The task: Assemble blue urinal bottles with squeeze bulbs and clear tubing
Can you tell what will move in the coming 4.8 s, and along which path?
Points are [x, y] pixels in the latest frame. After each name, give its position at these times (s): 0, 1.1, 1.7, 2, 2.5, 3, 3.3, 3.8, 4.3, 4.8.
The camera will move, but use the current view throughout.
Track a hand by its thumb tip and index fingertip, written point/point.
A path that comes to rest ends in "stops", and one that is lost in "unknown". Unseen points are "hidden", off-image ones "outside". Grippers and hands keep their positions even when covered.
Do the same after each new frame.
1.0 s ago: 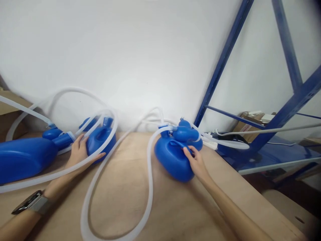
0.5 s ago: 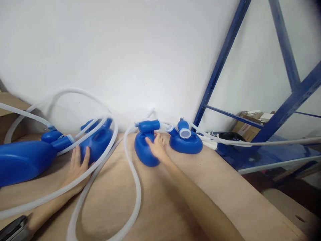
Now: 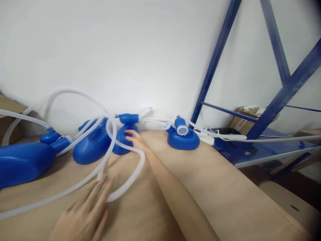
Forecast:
blue urinal bottle: [124, 141] [131, 133] stops
blue urinal bottle: [184, 140] [179, 149] [169, 173] [171, 174] [184, 179] [184, 178] [184, 179] [190, 183] [196, 186] [193, 184]
blue bulb-shaped funnel: [181, 125] [171, 131] [161, 139] [165, 138] [176, 143] [176, 142] [176, 143] [175, 153] [180, 161] [181, 162]
clear corrugated tube: [128, 184] [124, 150] [116, 161] stops
clear corrugated tube: [231, 137] [239, 139] [247, 171] [263, 184] [280, 183] [285, 181] [281, 179] [280, 174] [257, 176] [255, 171]
translucent round cap: [183, 131] [168, 136] [150, 141] [153, 139] [141, 150] [148, 168] stops
white plastic ring: hidden hidden hidden hidden [164, 143] [164, 142] [163, 144] [152, 151] [141, 158] [131, 165]
left hand: [101, 203]/[111, 180] [146, 147]/[146, 134] [155, 151]/[149, 139] [154, 145]/[156, 137] [138, 145]/[149, 135] [168, 148]/[163, 150] [165, 148]/[160, 151] [156, 142]/[158, 137] [170, 147]/[170, 148] [175, 152]/[177, 149]
right hand: [126, 138]/[124, 132] [170, 148]/[174, 123] [158, 147]/[164, 131] [162, 146]/[168, 133] [172, 152]/[175, 136] [172, 152]/[175, 136] [172, 153]/[174, 137] [176, 164]/[173, 143] [180, 171]/[172, 149] [179, 171]/[174, 149]

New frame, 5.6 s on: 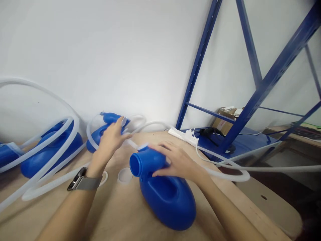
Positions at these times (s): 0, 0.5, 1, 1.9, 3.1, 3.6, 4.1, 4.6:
blue urinal bottle: [169, 199] [174, 194] [176, 193] [177, 188] [168, 175] stops
blue bulb-shaped funnel: [148, 163] [149, 164] [149, 176] [151, 179] [135, 140] [135, 140] [139, 137] [148, 141]
clear corrugated tube: [238, 178] [246, 197] [245, 189] [240, 188] [193, 191] [193, 191] [193, 179] [223, 195]
white plastic ring: hidden hidden [147, 150] [144, 147] [113, 173] stops
left hand: [132, 134]/[123, 120] [150, 145]/[148, 152] [153, 145]/[137, 153] [152, 143]/[140, 148] [145, 127]/[137, 125] [150, 131]/[141, 126] [149, 123]/[135, 124] [156, 130]/[146, 127]
right hand: [152, 178]/[147, 147] [165, 170]/[150, 150] [166, 176]/[146, 158] [163, 162]/[157, 161] [166, 141]/[162, 139] [167, 139]/[166, 140] [171, 141]/[169, 145] [164, 142]/[161, 133]

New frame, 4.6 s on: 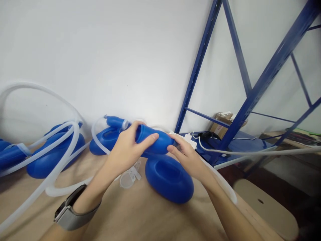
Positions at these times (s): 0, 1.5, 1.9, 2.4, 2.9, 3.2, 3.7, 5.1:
blue urinal bottle: [104, 141] [104, 141] [108, 139] [112, 140] [101, 140] stops
blue bulb-shaped funnel: [115, 122] [115, 122] [116, 122] [121, 124] [121, 125] [110, 125] [93, 123] [86, 160]
blue bulb-shaped funnel: [154, 141] [101, 202] [85, 212] stops
clear corrugated tube: [65, 190] [65, 190] [65, 190] [65, 190] [67, 216] [60, 218] [53, 217] [51, 221]
translucent round cap: [125, 125] [125, 125] [127, 124] [132, 125] [138, 125] [130, 129] [131, 138] [108, 163]
white plastic ring: hidden hidden hidden hidden hidden hidden [112, 131] [111, 168]
left hand: [159, 133]/[149, 131] [108, 181]/[109, 176] [114, 135]/[108, 134] [110, 130]/[113, 128] [119, 134]/[116, 127] [112, 124]/[109, 120] [93, 119]/[85, 114] [92, 160]/[90, 155]
right hand: [165, 144]/[162, 136] [135, 138]/[138, 126] [117, 125]/[128, 120] [123, 126]/[130, 124] [131, 122]/[132, 123] [117, 132]/[124, 128] [119, 136]/[121, 144] [115, 174]/[114, 164]

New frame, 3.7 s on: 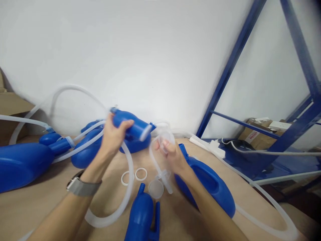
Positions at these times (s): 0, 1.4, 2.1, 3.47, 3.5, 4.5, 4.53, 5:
blue bulb-shaped funnel: [130, 124] [122, 159] [150, 132] [162, 132] [163, 132] [158, 135] [159, 134] [158, 144]
clear corrugated tube: [113, 218] [99, 215] [124, 222] [135, 221] [136, 221] [130, 215] [129, 215] [113, 211]
translucent round cap: [166, 141] [144, 165] stops
white plastic ring: [146, 133] [141, 170] [140, 174] stops
left hand: [131, 120]/[121, 114] [126, 160]/[122, 154] [139, 148]/[139, 135] [148, 141]/[150, 127] [149, 142]/[151, 128] [150, 142]/[145, 144] [150, 141]/[145, 143] [142, 140]/[132, 149]
right hand: [157, 138]/[156, 147] [146, 176]/[143, 165] [154, 152]/[162, 129] [166, 135]/[178, 134] [165, 135]/[178, 134] [162, 139]/[176, 137] [163, 138]/[176, 137] [161, 152]/[181, 138]

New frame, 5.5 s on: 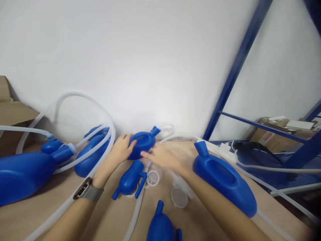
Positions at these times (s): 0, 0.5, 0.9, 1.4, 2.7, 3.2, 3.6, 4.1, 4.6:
blue urinal bottle: [92, 155] [92, 155] [92, 155] [92, 155] [92, 155] [92, 155] [95, 155] [96, 158] [102, 155]
blue urinal bottle: [141, 144] [142, 144] [141, 144] [136, 146] [137, 147] [143, 143] [132, 142] stops
clear corrugated tube: [70, 201] [70, 201] [70, 201] [70, 201] [70, 201] [70, 201] [70, 201] [64, 208] [67, 197]
white plastic ring: hidden hidden hidden [155, 131] [158, 132] [155, 156] [151, 204] stops
left hand: [133, 140]/[132, 135] [147, 144]/[143, 132] [147, 145]/[143, 133] [142, 146]/[139, 133] [142, 149]/[140, 135] [143, 144]/[148, 138] [108, 135]/[101, 128] [101, 143]/[102, 137] [108, 143]/[110, 139]
right hand: [143, 156]/[142, 151] [146, 126]/[149, 129] [158, 112]/[157, 118] [154, 134]/[162, 135] [154, 127]/[160, 133] [151, 161]/[160, 161] [133, 156]/[138, 157] [108, 123]/[105, 122] [109, 134]/[112, 137]

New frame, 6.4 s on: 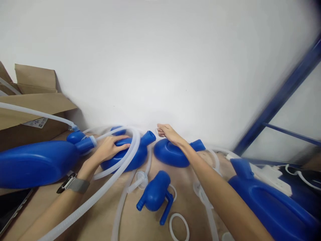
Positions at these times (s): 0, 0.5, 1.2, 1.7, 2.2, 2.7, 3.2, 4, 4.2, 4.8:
blue urinal bottle: [124, 154] [114, 154] [113, 154] [118, 158] stops
blue bulb-shaped funnel: [118, 131] [118, 131] [121, 131] [156, 110] [172, 138] [178, 153] [197, 146] [193, 155] [194, 170] [183, 152]
clear corrugated tube: [98, 195] [98, 195] [98, 195] [132, 194] [167, 221] [173, 235] [176, 232] [180, 240] [177, 234] outside
translucent round cap: hidden hidden hidden [143, 102] [154, 127] [152, 133] [151, 146] [208, 203] stops
white plastic ring: [159, 132] [187, 219] stops
white plastic ring: hidden hidden hidden hidden hidden [160, 144] [178, 134] [173, 146] [171, 170] hidden
left hand: [132, 143]/[130, 138] [121, 136]/[122, 136] [121, 135]/[123, 139] [125, 131]/[122, 128] [165, 128]/[160, 122] [152, 122]/[156, 134] [153, 135]/[150, 139] [180, 157]/[168, 157] [179, 188]/[162, 183] [177, 143]/[162, 123]
right hand: [155, 124]/[161, 132] [149, 182]/[151, 178] [117, 122]/[121, 128] [173, 122]/[172, 112] [196, 150]/[187, 144] [198, 148]/[185, 147] [218, 141]/[212, 153] [210, 145]/[199, 153] [210, 150]/[201, 163] [213, 150]/[193, 141]

